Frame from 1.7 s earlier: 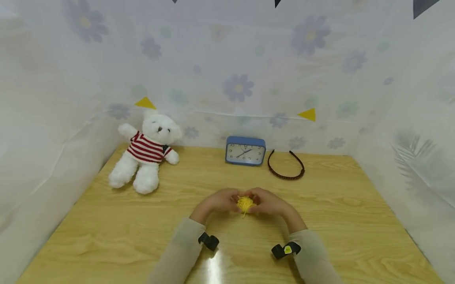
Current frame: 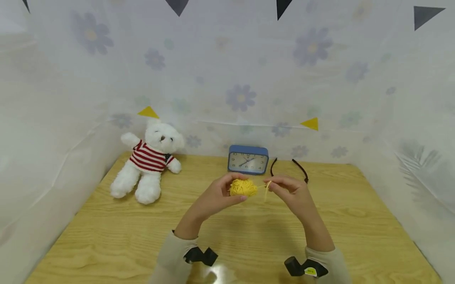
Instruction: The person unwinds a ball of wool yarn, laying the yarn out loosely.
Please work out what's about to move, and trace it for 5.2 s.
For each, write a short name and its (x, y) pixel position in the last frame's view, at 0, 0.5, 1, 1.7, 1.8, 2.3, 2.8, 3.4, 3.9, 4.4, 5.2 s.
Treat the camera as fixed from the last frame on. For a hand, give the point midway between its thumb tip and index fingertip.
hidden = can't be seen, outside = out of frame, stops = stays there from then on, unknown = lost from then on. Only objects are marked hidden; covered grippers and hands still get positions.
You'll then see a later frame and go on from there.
yellow ball of yarn: (243, 188) (233, 181) (233, 184) (239, 185) (241, 186) (248, 191) (244, 187) (241, 188) (230, 176) (226, 177) (227, 171)
left hand: (250, 187) (242, 180) (240, 182) (246, 183) (249, 185) (254, 189) (249, 184) (247, 183) (234, 170) (231, 172) (228, 168)
right hand: (269, 184) (284, 181) (311, 169) (292, 179) (287, 181) (263, 181) (259, 193) (277, 184) (302, 179) (328, 169) (350, 168)

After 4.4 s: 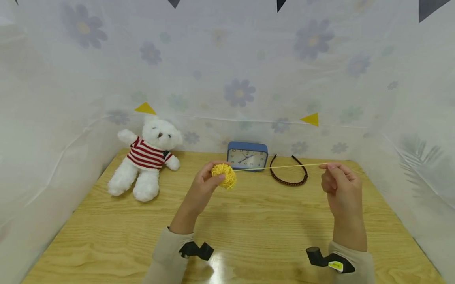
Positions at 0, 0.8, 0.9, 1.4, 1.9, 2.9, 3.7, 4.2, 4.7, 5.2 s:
yellow ball of yarn: (224, 175) (225, 169) (225, 169) (228, 171) (238, 179) (240, 182) (231, 174) (233, 182) (229, 174) (225, 174)
left hand: (230, 170) (226, 165) (226, 166) (231, 168) (241, 175) (245, 179) (233, 171) (237, 175) (233, 172) (230, 171)
right hand: (328, 167) (350, 165) (350, 165) (314, 184) (288, 198) (261, 198) (312, 175) (342, 167) (358, 165) (369, 167)

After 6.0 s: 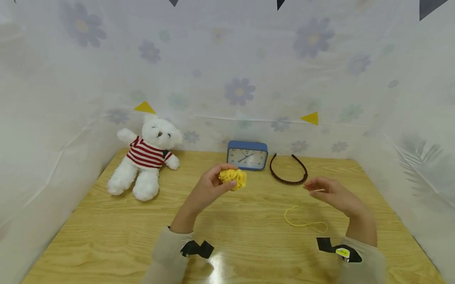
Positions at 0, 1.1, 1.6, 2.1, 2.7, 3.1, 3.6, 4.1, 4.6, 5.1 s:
yellow ball of yarn: (233, 178) (233, 178) (229, 175) (225, 173) (229, 175) (235, 179) (244, 186) (243, 187) (239, 184) (232, 178)
left hand: (238, 176) (238, 175) (235, 172) (231, 171) (234, 172) (241, 176) (249, 182) (249, 183) (244, 180) (238, 175)
right hand: (308, 188) (301, 174) (353, 162) (379, 166) (343, 170) (320, 174) (266, 177) (263, 195) (314, 169) (363, 165)

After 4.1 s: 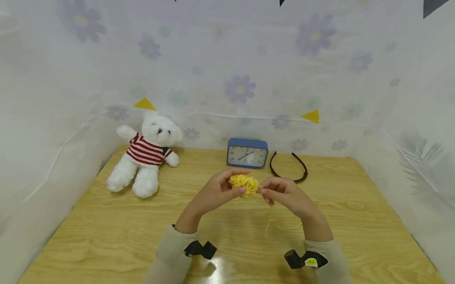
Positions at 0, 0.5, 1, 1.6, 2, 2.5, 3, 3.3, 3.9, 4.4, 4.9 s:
yellow ball of yarn: (244, 185) (240, 182) (233, 176) (231, 176) (236, 178) (246, 186) (247, 188) (242, 182) (231, 175) (221, 167) (218, 166)
left hand: (250, 181) (245, 178) (239, 173) (238, 173) (242, 175) (252, 181) (253, 183) (247, 178) (236, 170) (229, 165) (226, 165)
right hand: (264, 193) (315, 167) (364, 163) (348, 168) (315, 185) (273, 190) (263, 190) (288, 178) (333, 161) (356, 159) (377, 164)

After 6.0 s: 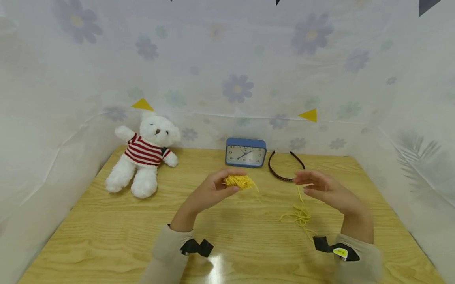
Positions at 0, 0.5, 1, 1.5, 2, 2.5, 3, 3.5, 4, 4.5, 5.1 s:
yellow ball of yarn: (240, 182) (242, 184) (237, 183) (236, 183) (236, 179) (234, 184) (233, 186) (231, 182) (230, 177) (232, 179) (237, 182)
left hand: (244, 181) (247, 180) (243, 178) (242, 179) (234, 182) (236, 181) (239, 181) (238, 178) (236, 175) (238, 175) (243, 178)
right hand: (302, 181) (264, 183) (262, 194) (297, 172) (330, 164) (335, 163) (347, 160) (371, 160) (350, 165) (311, 184) (263, 187)

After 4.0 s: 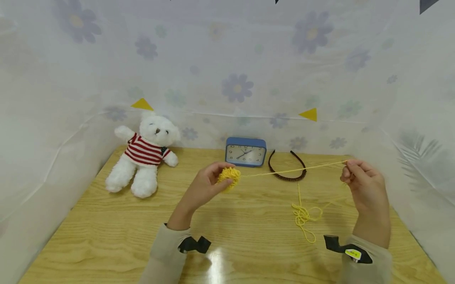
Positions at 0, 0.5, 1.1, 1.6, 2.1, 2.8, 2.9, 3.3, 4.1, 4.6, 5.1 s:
yellow ball of yarn: (230, 177) (232, 179) (237, 181) (236, 178) (238, 184) (226, 172) (225, 171) (220, 170) (233, 174) (239, 177) (239, 177)
left hand: (236, 174) (238, 174) (244, 177) (243, 178) (244, 179) (234, 170) (233, 170) (229, 169) (238, 172) (243, 176) (244, 176)
right hand: (350, 164) (312, 184) (263, 186) (266, 184) (312, 162) (356, 158) (362, 158) (377, 161) (302, 180) (270, 179) (266, 188)

